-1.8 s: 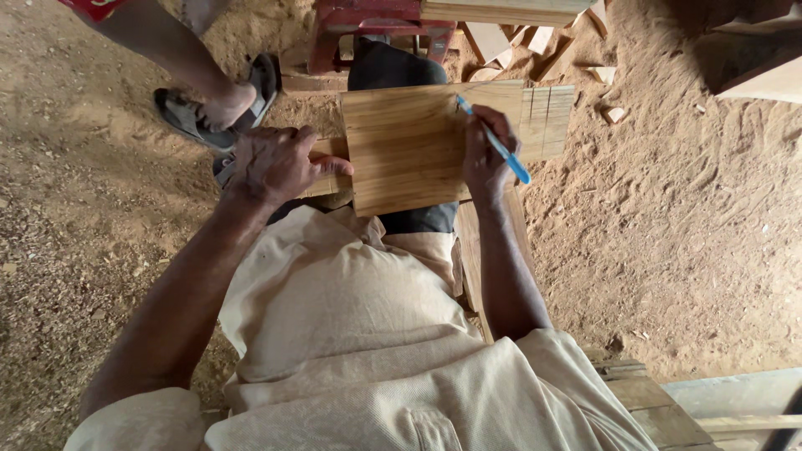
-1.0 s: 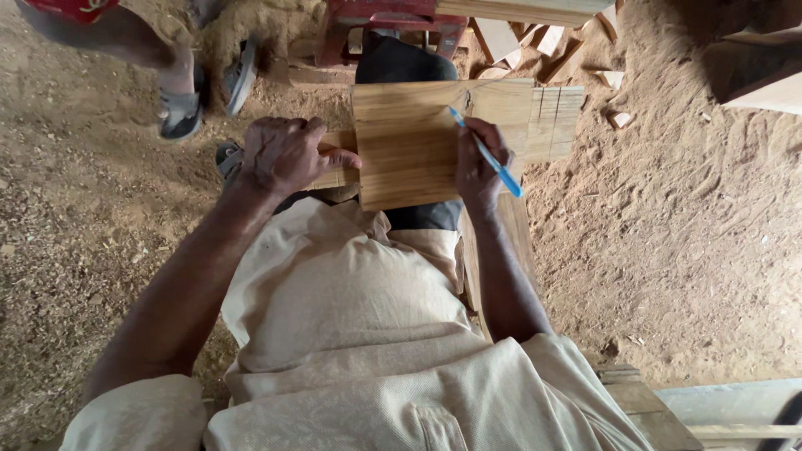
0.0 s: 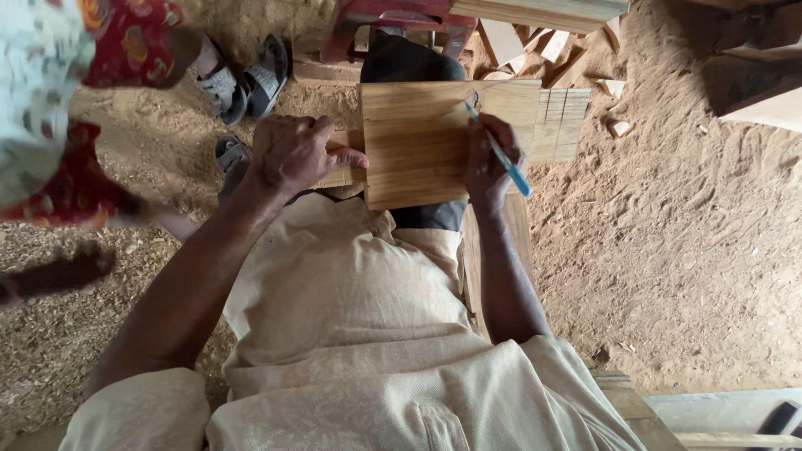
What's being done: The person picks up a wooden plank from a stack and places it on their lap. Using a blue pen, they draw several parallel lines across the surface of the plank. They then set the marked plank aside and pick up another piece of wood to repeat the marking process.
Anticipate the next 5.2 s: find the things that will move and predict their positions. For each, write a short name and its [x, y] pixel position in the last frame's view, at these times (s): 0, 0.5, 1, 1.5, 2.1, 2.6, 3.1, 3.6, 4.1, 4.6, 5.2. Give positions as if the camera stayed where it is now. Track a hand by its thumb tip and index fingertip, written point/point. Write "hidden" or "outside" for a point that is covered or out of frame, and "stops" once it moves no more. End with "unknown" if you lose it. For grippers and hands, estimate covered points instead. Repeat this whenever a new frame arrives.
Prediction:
blue pen: [497, 149] [491, 152] [485, 154] [474, 159] [476, 158] [480, 158] [477, 159] [463, 166] [425, 173] [515, 154] [520, 127]
left hand: [373, 162]/[323, 141] [378, 160]/[326, 140] [378, 163]/[333, 133] [377, 164]/[330, 134] [381, 162]/[335, 130] [379, 165]/[333, 134] [383, 161]/[333, 146] [377, 161]/[333, 142] [367, 162]/[323, 144] stops
right hand: [483, 123]/[480, 113] [477, 125]/[474, 118] [471, 127]/[468, 119] [459, 132]/[457, 125] [460, 131]/[457, 123] [460, 132]/[458, 125] [459, 136]/[455, 129] [441, 142]/[440, 136] [402, 149]/[403, 140] [499, 128]/[496, 113] [506, 93]/[504, 86]

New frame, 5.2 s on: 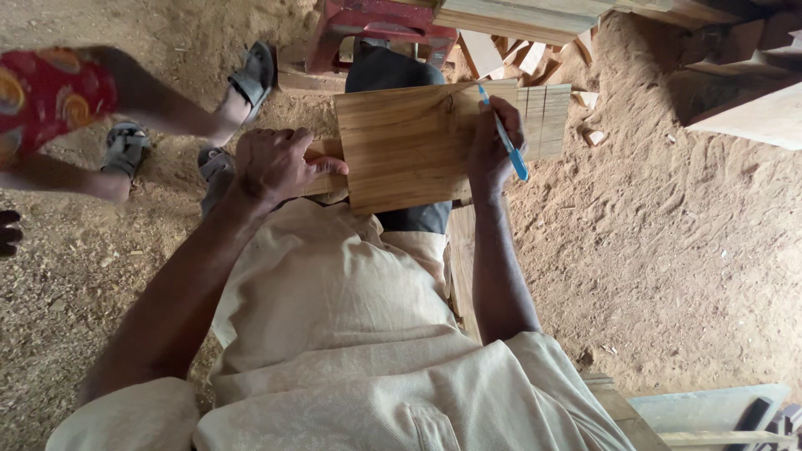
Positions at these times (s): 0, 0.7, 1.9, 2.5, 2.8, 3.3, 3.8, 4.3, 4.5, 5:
blue pen: [503, 133] [507, 133] [501, 132] [480, 139] [473, 143] [482, 140] [467, 149] [446, 163] [464, 156] [445, 166]
right hand: [488, 100]/[487, 94] [492, 99]/[490, 91] [480, 101]/[476, 92] [465, 106]/[462, 99] [459, 113]/[455, 104] [457, 115]/[452, 107] [449, 122]/[444, 114] [430, 136]/[430, 129] [439, 132]/[435, 125] [421, 142]/[419, 134]

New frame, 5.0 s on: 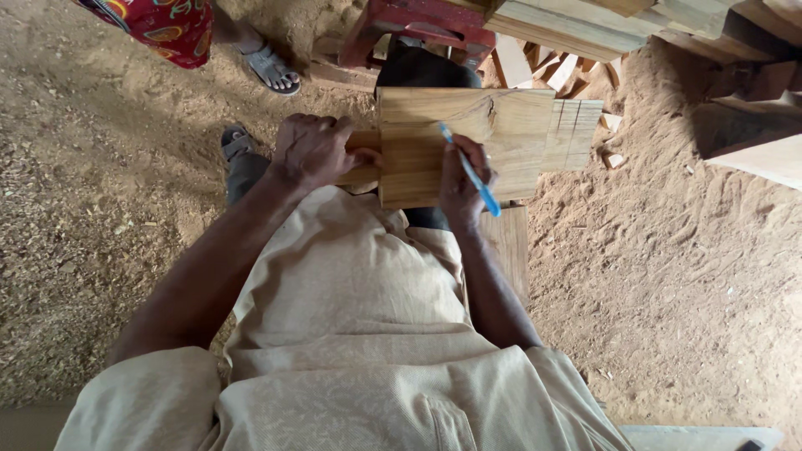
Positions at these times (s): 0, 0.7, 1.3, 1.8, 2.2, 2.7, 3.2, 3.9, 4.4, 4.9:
blue pen: [470, 169] [424, 174] [622, 159] [604, 208] [584, 211] [501, 167] [555, 250] [558, 278] [577, 296] [576, 308]
wooden plank with tenons and a small knot: [464, 145] [460, 145] [452, 144] [432, 144] [426, 157] [445, 170] [494, 221] [504, 242] [532, 255] [535, 260]
left hand: [386, 155]/[351, 129] [381, 157]/[345, 135] [377, 155]/[335, 138] [358, 76]/[311, 78] [364, 87]/[317, 86] [410, 77]/[373, 67] outside outside outside outside
right hand: [449, 143]/[448, 135] [406, 151]/[407, 140] [630, 122]/[624, 118] [584, 169]/[570, 165] [581, 174]/[575, 172] [476, 160]/[486, 146] [536, 224]/[533, 228] [545, 251]/[535, 266] [571, 260]/[556, 269] [571, 270]/[555, 282]

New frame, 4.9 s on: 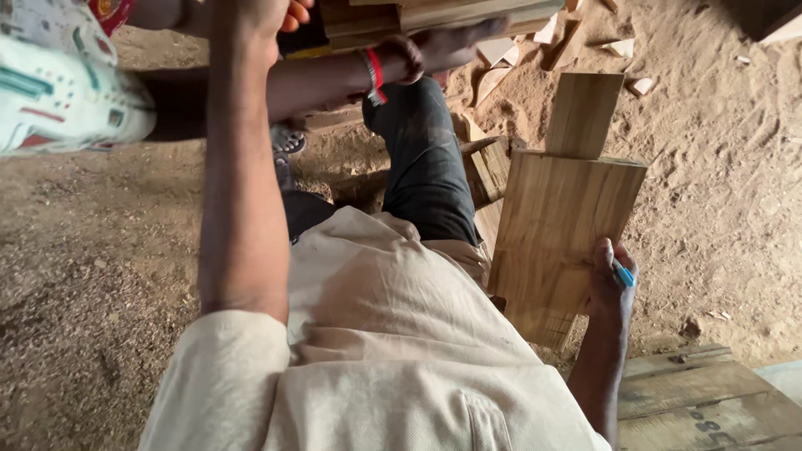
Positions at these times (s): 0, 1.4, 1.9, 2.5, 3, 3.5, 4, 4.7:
blue pen: [622, 273] [620, 268] [616, 253] [616, 244] [621, 231] [608, 262] [571, 247] [568, 245]
wooden plank with tenons and a small knot: [564, 236] [561, 229] [553, 220] [553, 212] [554, 205] [536, 241] [507, 247] [505, 245]
bundle of wooden planks: [401, 10] outside outside outside outside outside outside hidden
left hand: outside [250, 1]/outside outside outside outside outside outside outside
right hand: [604, 236]/[593, 252] [600, 233]/[591, 242] [594, 222]/[587, 228] [594, 216]/[589, 227] [595, 205]/[591, 217] [581, 238]/[574, 238] [541, 233]/[544, 228] [538, 232]/[535, 238]

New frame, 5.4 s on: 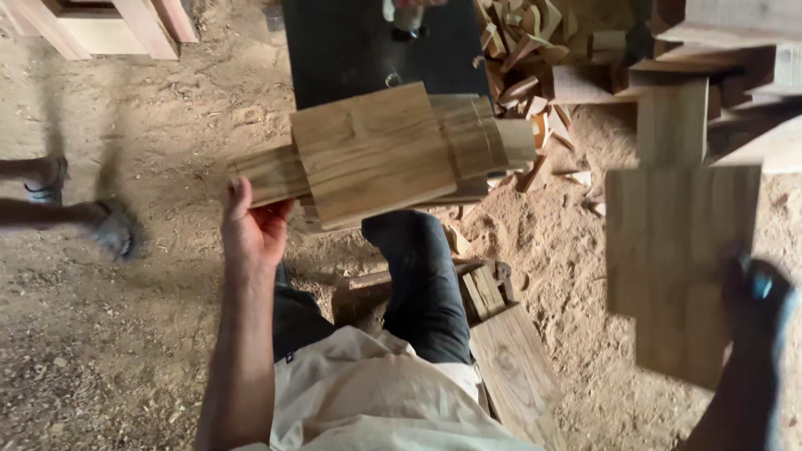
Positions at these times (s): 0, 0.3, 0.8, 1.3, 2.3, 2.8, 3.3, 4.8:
blue pen: [761, 284] [675, 23] [616, 151] [563, 268] [557, 314] [561, 272] [565, 223] [561, 290]
wooden plank with tenons and a small knot: [679, 248] [604, 44] [394, 46] [462, 72] hidden hidden hidden hidden
wooden plank with tenons and dark grain: [373, 153] [372, 149] [371, 154] [371, 219] [436, 270] [466, 290] [457, 296] [432, 313]
left hand: [239, 180]/[246, 169] [250, 196]/[278, 182] [258, 184]/[285, 178] [248, 268]/[266, 237] [314, 286]/[326, 263] [334, 305]/[372, 320] [324, 284]/[350, 275] [301, 325]/[309, 269]
right hand: [714, 249]/[721, 256] [629, 26]/[656, 32] outside [543, 228]/[550, 223] [550, 276]/[516, 260] [611, 227]/[570, 203] [626, 245]/[589, 221] [564, 265]/[539, 267]

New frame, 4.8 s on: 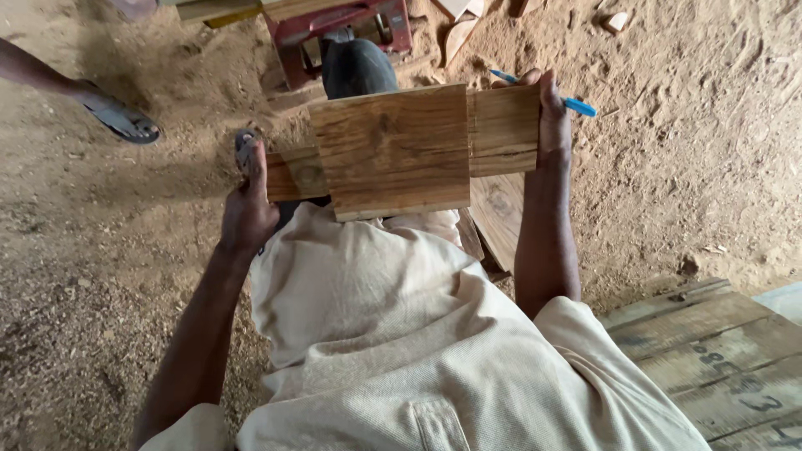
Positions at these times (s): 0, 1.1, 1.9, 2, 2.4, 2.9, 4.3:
blue pen: [551, 96] [441, 66] [497, 133] [487, 130] [478, 126] [476, 125] [466, 128]
left hand: [268, 199]/[256, 134] [310, 174]/[305, 194] [284, 190]/[294, 201] [290, 197]/[291, 196] [296, 206]/[296, 189] [278, 200]/[297, 217] [279, 197]/[290, 204]
right hand: [553, 60]/[523, 74] [417, 38]/outside [492, 108]/[477, 93] [476, 103]/[465, 94] [459, 101]/[459, 92] [457, 105]/[455, 96] [443, 111]/[440, 102]

